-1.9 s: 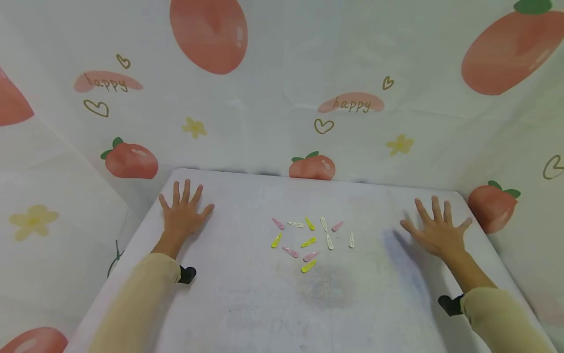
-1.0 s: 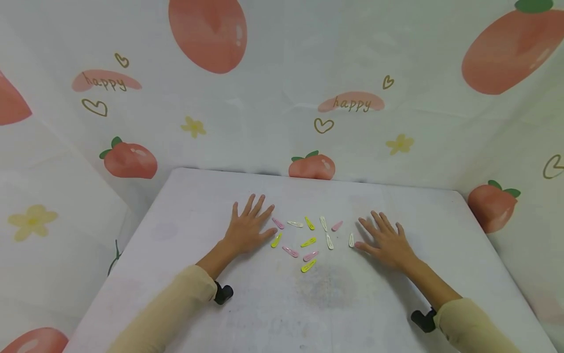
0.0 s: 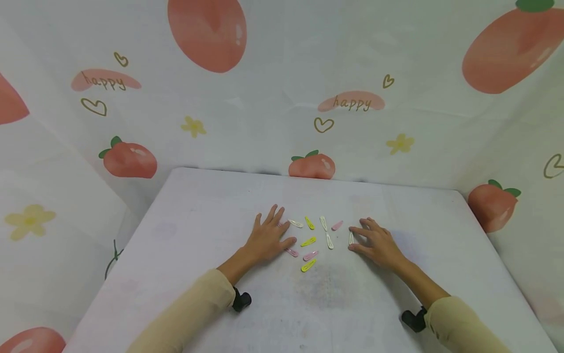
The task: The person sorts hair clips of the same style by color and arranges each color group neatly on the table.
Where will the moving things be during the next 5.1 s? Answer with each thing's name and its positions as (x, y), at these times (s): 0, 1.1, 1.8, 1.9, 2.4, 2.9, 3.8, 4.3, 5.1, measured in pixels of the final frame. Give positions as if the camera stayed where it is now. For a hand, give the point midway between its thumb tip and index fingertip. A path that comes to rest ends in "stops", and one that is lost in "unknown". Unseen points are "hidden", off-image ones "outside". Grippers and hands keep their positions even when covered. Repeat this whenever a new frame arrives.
white hair clip: (296, 225) (295, 223) (264, 242) (258, 247) (248, 256) stops
white hair clip: (352, 237) (351, 238) (351, 238) (351, 238) (351, 237) (351, 238) (275, 248) (261, 255) (260, 255)
left hand: (290, 232) (294, 225) (262, 245) (256, 249) (245, 258) unknown
right hand: (349, 240) (349, 240) (349, 239) (349, 240) (349, 240) (349, 240) (270, 251) (254, 258) (269, 252)

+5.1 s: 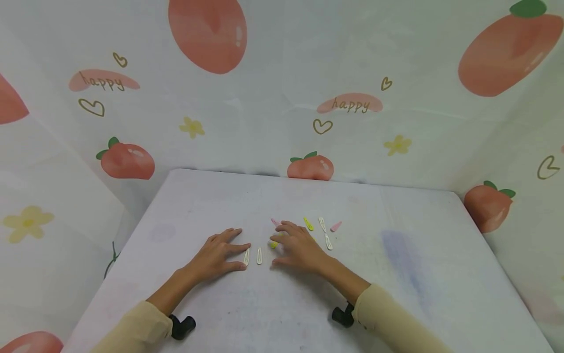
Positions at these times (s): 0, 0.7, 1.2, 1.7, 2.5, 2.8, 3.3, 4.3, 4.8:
white hair clip: (329, 242) (329, 242) (327, 242) (292, 249) (269, 255) stops
right hand: (268, 253) (323, 243) (322, 245) (288, 251) (262, 259) (264, 257) (305, 238) (322, 231) (319, 229)

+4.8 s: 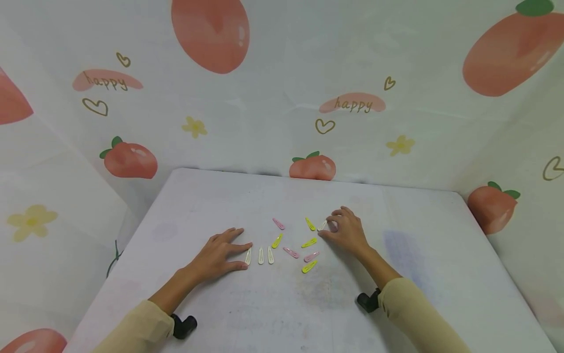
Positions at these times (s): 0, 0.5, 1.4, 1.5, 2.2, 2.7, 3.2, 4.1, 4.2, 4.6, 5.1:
white hair clip: (323, 226) (314, 228) (280, 256) stops
right hand: (320, 229) (310, 231) (274, 260) (275, 260) (279, 259) (305, 263) (309, 268) (312, 258) (311, 259) (311, 256) (317, 254)

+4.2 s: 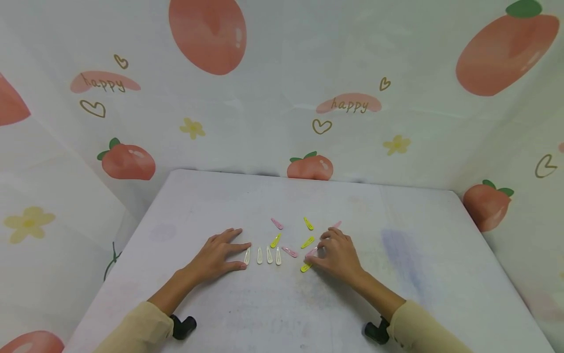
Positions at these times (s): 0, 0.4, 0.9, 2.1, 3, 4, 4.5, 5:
pink hair clip: (311, 254) (312, 252) (319, 250) (320, 251) (321, 252) (316, 252) (276, 277) (260, 281)
pink hair clip: (277, 225) (277, 225) (277, 225) (277, 224) (263, 237) (243, 281) (244, 280) hidden
right hand: (309, 258) (309, 255) (315, 253) (317, 254) (317, 254) (312, 254) (272, 278) (254, 286)

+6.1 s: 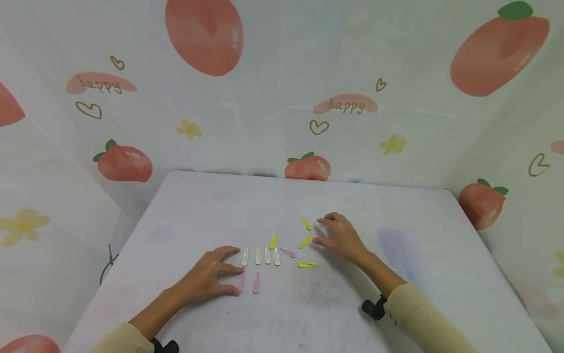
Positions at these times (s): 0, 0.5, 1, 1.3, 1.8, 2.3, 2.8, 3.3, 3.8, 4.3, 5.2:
pink hair clip: (333, 225) (333, 226) (318, 231) (295, 250) (272, 279) (267, 283) stops
pink hair clip: (288, 252) (288, 252) (288, 252) (288, 252) (288, 252) (288, 252) (288, 252) (287, 251) (287, 251) (287, 252) (284, 272)
right hand: (312, 234) (331, 227) (316, 233) (292, 253) (267, 283) (261, 288) (283, 268) (287, 265) (283, 255) (281, 254) (278, 277)

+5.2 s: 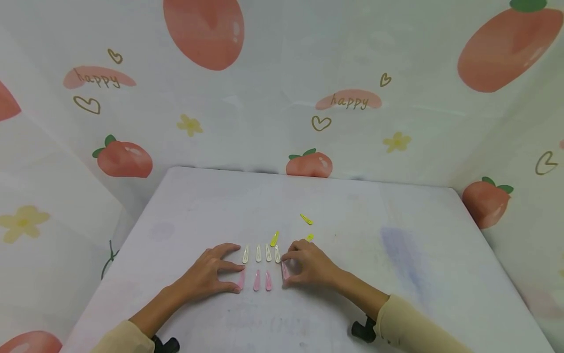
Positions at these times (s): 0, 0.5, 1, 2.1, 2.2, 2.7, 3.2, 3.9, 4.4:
left hand: (239, 283) (239, 282) (239, 282) (239, 283) (239, 283) (240, 282) (239, 278) (271, 240) (273, 241)
right hand: (279, 276) (273, 284) (278, 282) (307, 258) (304, 260) (306, 267) stops

